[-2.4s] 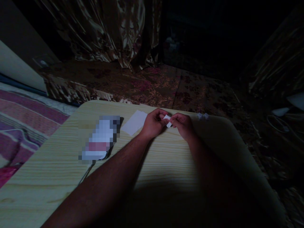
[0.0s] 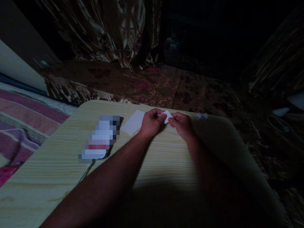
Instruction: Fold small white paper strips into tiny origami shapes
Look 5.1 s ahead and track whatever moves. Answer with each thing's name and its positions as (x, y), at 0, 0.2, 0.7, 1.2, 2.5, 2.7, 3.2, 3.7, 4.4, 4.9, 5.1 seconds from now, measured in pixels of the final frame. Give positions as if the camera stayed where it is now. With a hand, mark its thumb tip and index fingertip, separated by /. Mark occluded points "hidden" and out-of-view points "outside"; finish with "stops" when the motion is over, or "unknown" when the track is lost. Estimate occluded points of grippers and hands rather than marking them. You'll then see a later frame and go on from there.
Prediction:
small folded white origami paper: (167, 117) (167, 117) (166, 119) (166, 119) (167, 122) stops
left hand: (167, 115)/(165, 116) (167, 115)/(165, 119) (166, 115)/(165, 117) (164, 115)/(165, 112) (168, 120)/(169, 115) (168, 121)/(169, 115) (169, 121)/(168, 114) (170, 122)/(168, 116) (170, 122)/(168, 118) (169, 119)/(168, 119) (170, 119)/(168, 119)

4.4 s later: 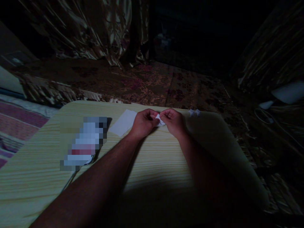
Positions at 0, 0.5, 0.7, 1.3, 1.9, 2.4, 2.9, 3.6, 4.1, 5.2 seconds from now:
left hand: (161, 120)/(158, 116) (159, 117)/(158, 118) (160, 117)/(159, 118) (159, 117)/(158, 118) (158, 116)/(157, 119) stops

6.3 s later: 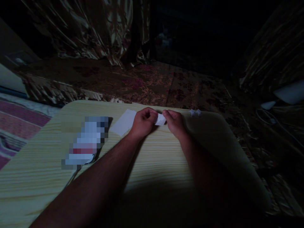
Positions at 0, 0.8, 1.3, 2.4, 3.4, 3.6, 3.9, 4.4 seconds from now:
small folded white origami paper: (161, 119) (162, 117) (162, 118) (160, 115) (161, 117) (161, 117) (161, 117) (157, 113)
left hand: (158, 113)/(157, 116) (159, 113)/(158, 116) (159, 114)/(159, 117) (157, 112)/(156, 115) (162, 120)/(160, 110) (162, 121)/(161, 112) (162, 119)/(162, 114) (159, 116)/(157, 113)
right hand: (164, 112)/(164, 120) (162, 119)/(162, 117) (162, 118)/(162, 117) (162, 115)/(162, 115) (163, 114)/(165, 111) stops

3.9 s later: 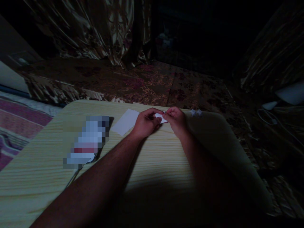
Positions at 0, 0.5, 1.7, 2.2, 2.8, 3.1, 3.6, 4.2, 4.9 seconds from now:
small folded white origami paper: (161, 117) (157, 113) (157, 115) (157, 114) (157, 115) (157, 115) (156, 112) stops
left hand: (163, 119)/(163, 114) (160, 116)/(158, 112) (160, 116)/(158, 114) (159, 116)/(158, 113) (160, 115)/(158, 113) (160, 114)/(158, 113) (159, 114)/(157, 112) (160, 117)/(158, 113) (159, 115)/(156, 114)
right hand: (164, 114)/(168, 113) (163, 114)/(166, 113) (160, 116)/(160, 115) stops

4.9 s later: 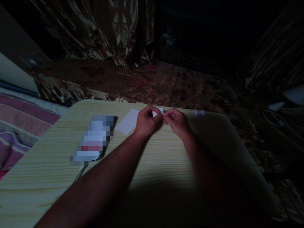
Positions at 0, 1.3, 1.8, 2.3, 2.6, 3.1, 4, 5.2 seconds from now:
left hand: (163, 115)/(159, 114) (164, 117)/(163, 112) (163, 115)/(161, 112) (163, 115)/(161, 112) (163, 115)/(161, 112) (163, 116)/(162, 113) (163, 117)/(162, 112) (165, 120)/(162, 109)

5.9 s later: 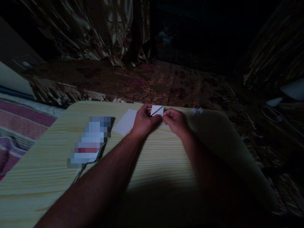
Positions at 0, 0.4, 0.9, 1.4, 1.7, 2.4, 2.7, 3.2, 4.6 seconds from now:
left hand: (162, 116)/(157, 108) (161, 115)/(159, 117) (165, 117)/(164, 117) (164, 117)/(161, 119) (163, 117)/(162, 120) (164, 118)/(162, 121) (164, 117)/(161, 120) stops

